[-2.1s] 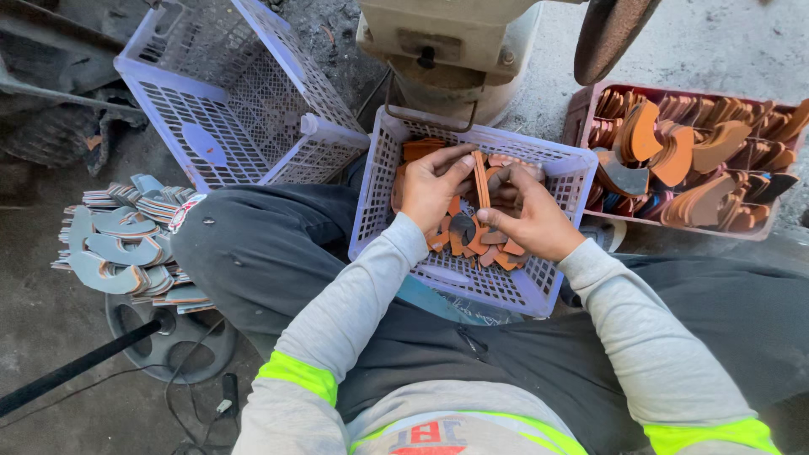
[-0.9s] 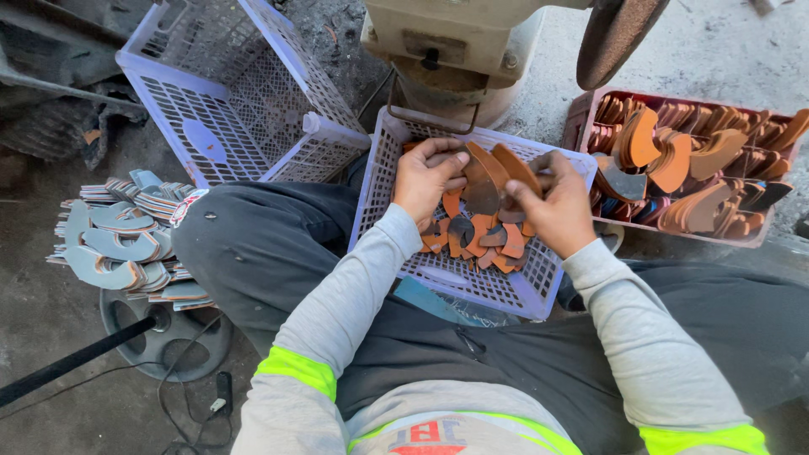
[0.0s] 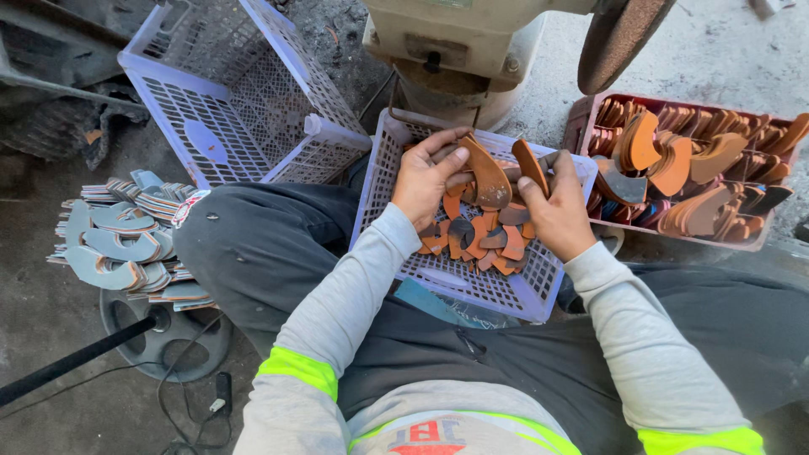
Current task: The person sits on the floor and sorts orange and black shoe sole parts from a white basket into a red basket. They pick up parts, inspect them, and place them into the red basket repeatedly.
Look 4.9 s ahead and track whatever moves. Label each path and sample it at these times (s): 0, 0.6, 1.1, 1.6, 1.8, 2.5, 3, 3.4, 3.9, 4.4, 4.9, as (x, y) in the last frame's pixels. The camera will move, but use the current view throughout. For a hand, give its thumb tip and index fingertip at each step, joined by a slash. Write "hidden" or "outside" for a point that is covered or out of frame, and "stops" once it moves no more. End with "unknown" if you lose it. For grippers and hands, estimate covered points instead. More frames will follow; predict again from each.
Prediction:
stack of curved orange sole parts: (521, 168) (492, 188) (492, 188) (515, 182) (523, 179) (482, 199) (497, 189) (494, 193) (502, 187) (505, 183) (514, 177)
left hand: (463, 151)/(469, 130) (452, 144)/(472, 133) (459, 148)/(473, 134) (457, 146)/(466, 139) (473, 169)/(468, 157) (461, 165)/(465, 162) (417, 237)/(425, 218) (428, 185)/(419, 167) (430, 212)/(445, 201) (468, 213)/(474, 201) (469, 219)/(461, 207)
right hand: (520, 176)/(533, 168) (483, 216)/(511, 191) (479, 216)/(512, 194) (537, 163)/(525, 174) (540, 163)/(528, 168) (497, 198)/(490, 188) (514, 192)/(510, 187) (511, 192)/(510, 183) (522, 189)/(521, 181) (525, 186)/(524, 178) (536, 180)/(531, 177)

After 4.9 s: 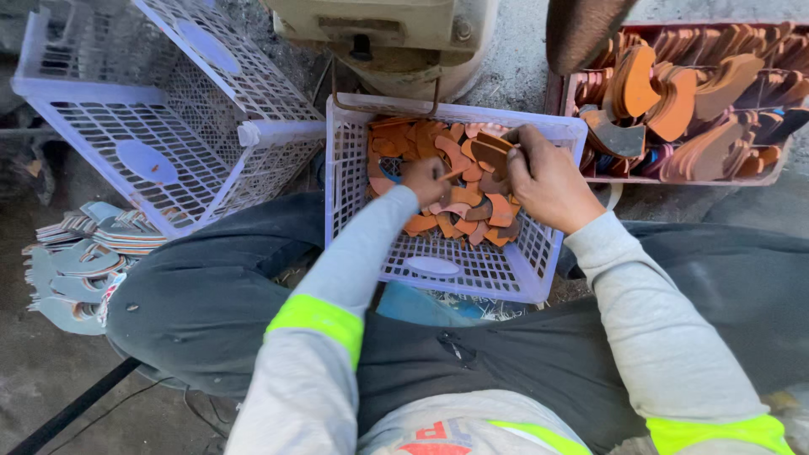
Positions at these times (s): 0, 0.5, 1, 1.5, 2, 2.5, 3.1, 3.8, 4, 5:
stack of curved orange sole parts: (492, 150) (484, 158) (433, 180) (427, 184) (430, 187) (429, 183) (319, 163) (325, 158) (353, 153) (524, 192)
left hand: (454, 191)/(443, 179) (400, 190)/(395, 161) (425, 180)/(425, 150) (407, 169)/(419, 135) (412, 160)/(415, 143) (428, 152)/(432, 132) (297, 130)/(326, 109) (311, 133)/(335, 115) (342, 145)/(363, 134) (465, 156)/(478, 142)
right hand: (516, 152)/(512, 146) (500, 161)/(502, 160) (443, 215)/(436, 167) (435, 236)/(436, 184) (446, 215)/(439, 195) (454, 210)/(444, 187) (430, 180)/(437, 142) (416, 201)/(437, 180) (422, 220)/(433, 180) (539, 194)/(549, 185)

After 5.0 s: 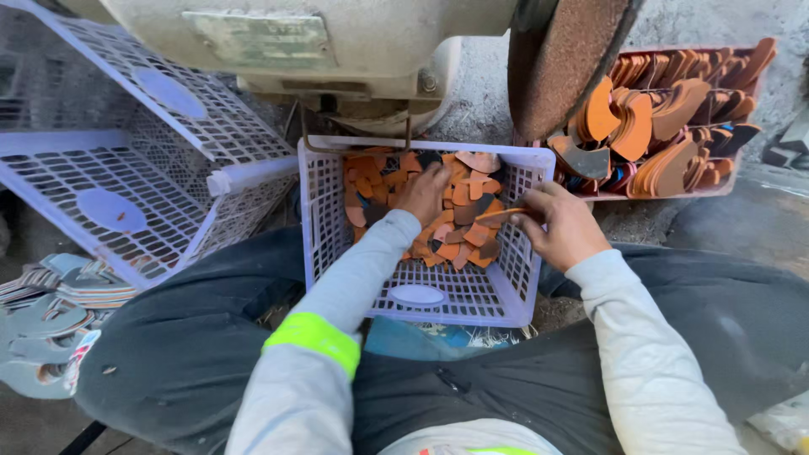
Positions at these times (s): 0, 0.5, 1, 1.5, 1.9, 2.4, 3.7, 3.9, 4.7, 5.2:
stack of curved orange sole parts: (501, 216) (460, 234) (438, 239) (404, 247) (409, 240) (425, 231) (401, 236) (405, 228) (403, 222) (414, 217)
left hand: (441, 181)/(453, 166) (429, 223)/(430, 201) (401, 220)/(409, 204) (383, 211)/(399, 192) (387, 217)/(403, 187) (396, 202)/(399, 188) (371, 210)/(390, 182) (378, 210)/(397, 180) (378, 189)/(396, 188) (414, 208)/(409, 195)
right hand: (515, 218)/(523, 208) (483, 214)/(479, 205) (456, 244)/(452, 222) (416, 291)/(415, 255) (420, 280)/(425, 247) (446, 238)/(448, 223) (417, 280)/(420, 250) (424, 269)/(426, 237) (438, 254)/(413, 230) (419, 249)/(424, 223)

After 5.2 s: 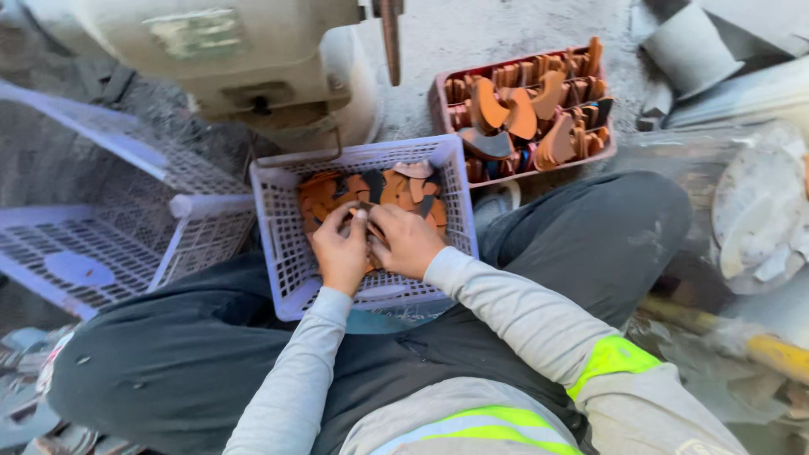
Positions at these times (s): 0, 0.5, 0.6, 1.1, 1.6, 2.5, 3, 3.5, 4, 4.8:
stack of curved orange sole parts: (363, 217) (374, 213) (380, 211) (459, 125) (492, 99) hidden hidden hidden hidden hidden
left hand: (362, 211)/(356, 203) (371, 205)/(371, 192) (373, 205)/(374, 191) (382, 203)/(376, 190) (379, 211)/(374, 200) (424, 199)/(418, 183) (367, 225)/(363, 210) (356, 226)/(337, 202) (408, 255)/(408, 249) (371, 235)/(353, 223)
right hand: (371, 242)/(370, 218) (379, 232)/(389, 211) (381, 231)/(390, 206) (457, 148)/(471, 138) (487, 111)/(502, 93) (485, 207)/(489, 183) (462, 195)/(456, 169) (463, 194)/(457, 166) (461, 196)/(455, 167) (432, 218)/(431, 197)

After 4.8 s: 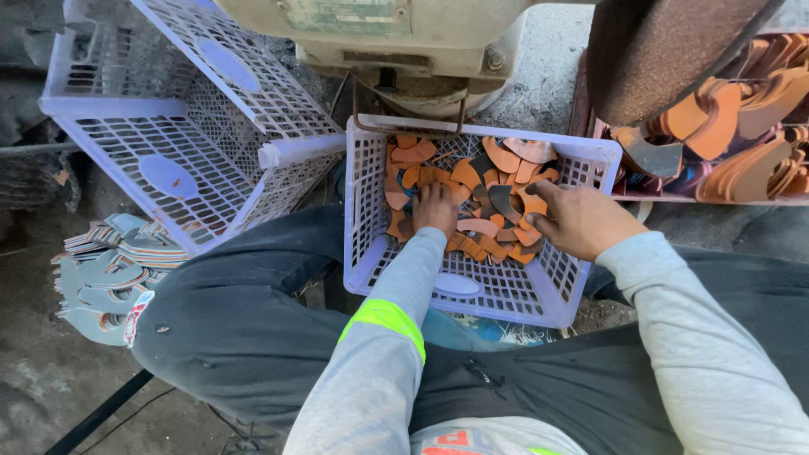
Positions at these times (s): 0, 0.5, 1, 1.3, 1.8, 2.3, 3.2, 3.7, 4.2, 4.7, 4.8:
stack of red and orange sole parts: hidden hidden (527, 167) (508, 196) (507, 181) (480, 209) (408, 190) (406, 196) (409, 187) (475, 207) (473, 203)
left hand: (453, 201)/(436, 181) (410, 186)/(388, 190) (529, 193)/(532, 178) (413, 153)/(410, 153) (424, 167)/(429, 151) (445, 221)/(456, 208) (382, 171)/(386, 138) (385, 185)/(390, 151) (411, 183)/(406, 149) (467, 196)/(475, 162) (464, 190)/(472, 158)
right hand: (535, 220)/(541, 190) (532, 220)/(538, 187) (530, 190)/(544, 181) (525, 208)/(529, 202) (527, 192)/(529, 183) (498, 218)/(493, 181) (466, 218)/(460, 194) (461, 222)/(454, 196) (468, 190)/(456, 177) (492, 218)/(488, 198) (484, 232)/(489, 206)

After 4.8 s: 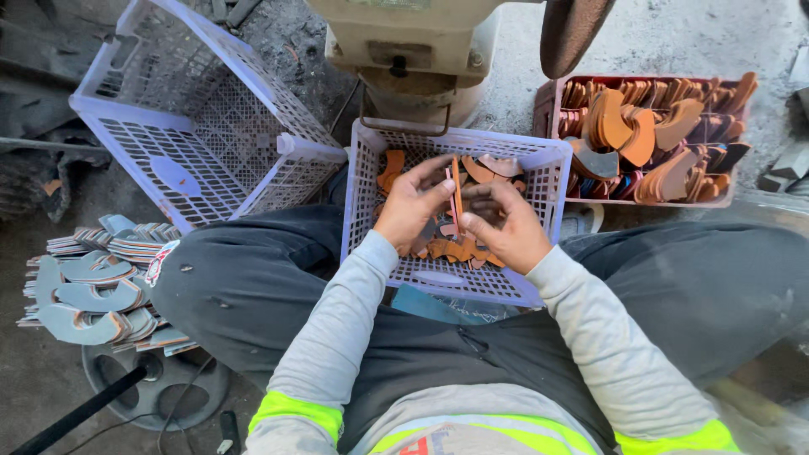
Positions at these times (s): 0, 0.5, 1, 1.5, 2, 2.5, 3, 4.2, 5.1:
stack of red and orange sole parts: (456, 196) (449, 189) (441, 189) (432, 181) (380, 164) (376, 163) (378, 161) (386, 172) (434, 183)
left hand: (450, 184)/(454, 161) (444, 171)/(448, 155) (425, 159)/(435, 149) (416, 152)/(419, 143) (384, 159)/(381, 138) (384, 166)/(380, 141) (386, 168)/(384, 145) (389, 168)/(395, 164) (440, 170)/(433, 164)
right hand: (467, 219)/(470, 198) (455, 223)/(460, 201) (460, 232)/(451, 191) (472, 190)/(454, 183) (470, 218)/(507, 189) (478, 218)/(507, 188) (459, 223)/(458, 215) (451, 181)/(447, 183) (444, 208)/(456, 181)

